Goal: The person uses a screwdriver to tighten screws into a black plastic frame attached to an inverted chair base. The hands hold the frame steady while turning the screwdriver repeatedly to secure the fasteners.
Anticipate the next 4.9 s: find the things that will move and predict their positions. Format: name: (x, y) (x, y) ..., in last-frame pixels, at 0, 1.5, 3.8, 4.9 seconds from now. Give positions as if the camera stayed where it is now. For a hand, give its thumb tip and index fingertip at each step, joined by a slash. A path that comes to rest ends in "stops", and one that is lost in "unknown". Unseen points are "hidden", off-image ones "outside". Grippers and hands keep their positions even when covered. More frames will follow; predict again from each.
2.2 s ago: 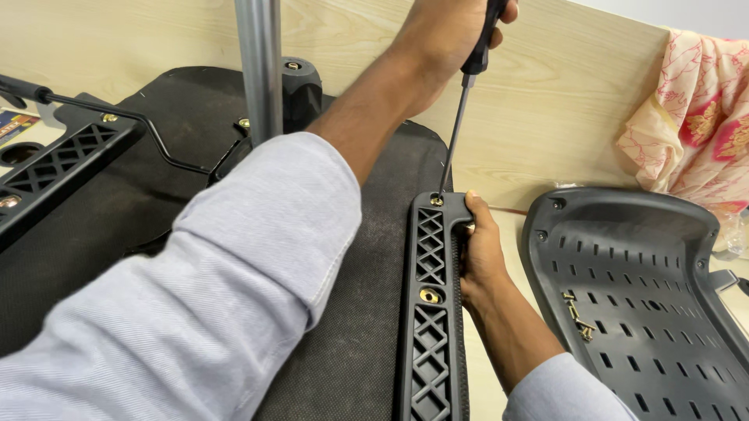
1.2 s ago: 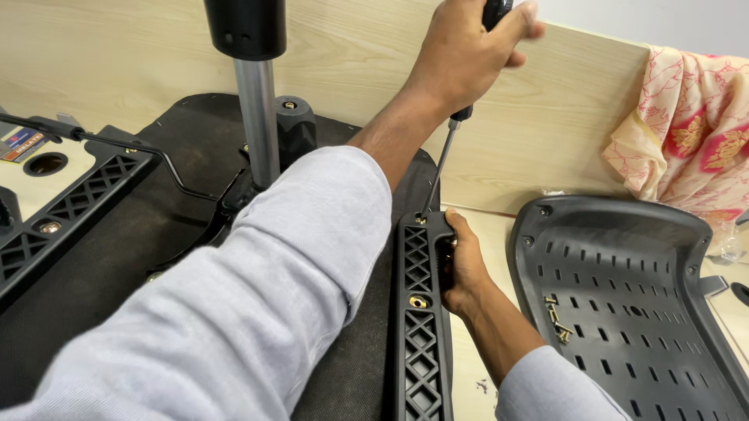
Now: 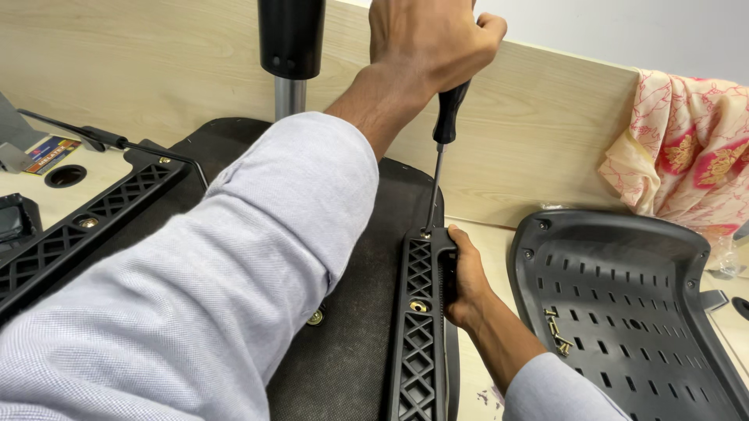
black-handled screwdriver: (445, 131) (449, 133) (490, 121) (457, 109)
left hand: (482, 23)/(457, 40) (489, 23)/(464, 36) (555, 22)/(535, 56) outside/(506, 28)
right hand: (454, 226)/(417, 246) (454, 229)/(419, 251) (469, 218)/(442, 234) (463, 215)/(434, 238)

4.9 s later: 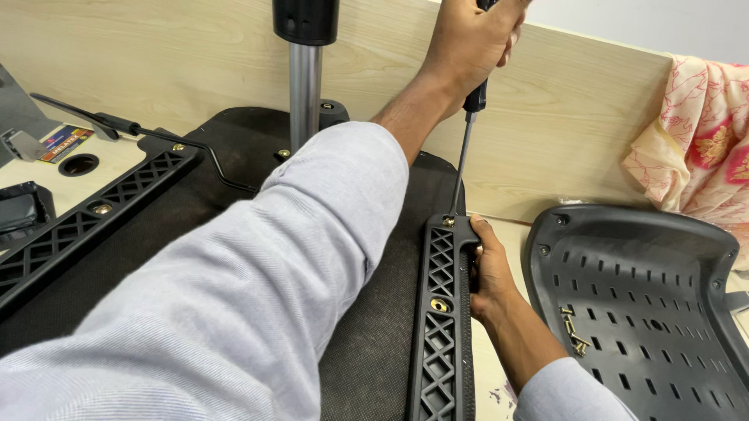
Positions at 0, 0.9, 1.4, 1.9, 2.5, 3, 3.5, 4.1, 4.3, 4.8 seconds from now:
black-handled screwdriver: (474, 106) (499, 116) (489, 114) (504, 113) (507, 46) (493, 105) (484, 126) (473, 136) (479, 109) (503, 112)
left hand: outside/(527, 23) (586, 13)/(553, 41) outside/(549, 32) (585, 36)/(538, 54) (571, 35)/(550, 26) outside/(535, 37) outside/(522, 44) outside/(520, 51) outside/(518, 23) (576, 5)/(551, 24)

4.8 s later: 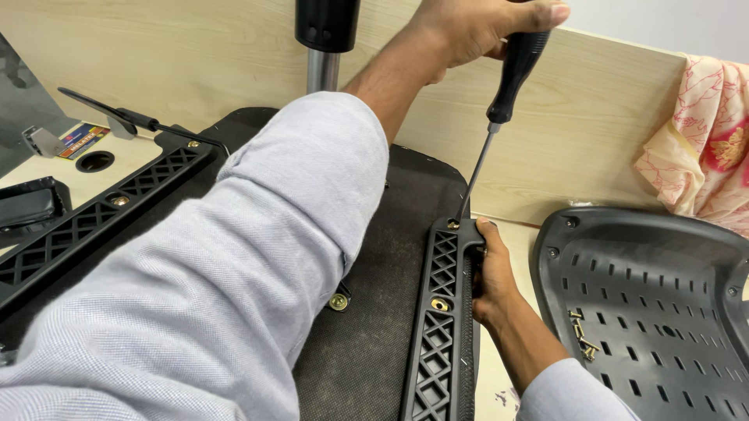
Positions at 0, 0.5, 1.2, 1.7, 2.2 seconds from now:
black-handled screwdriver: (499, 115) (483, 98) (474, 99) (499, 96) (471, 32)
left hand: (568, 7)/(544, 26) outside/(544, 21) outside/(519, 19) outside/(536, 12) outside
right hand: (481, 219)/(448, 237) (480, 212)/(463, 239) stops

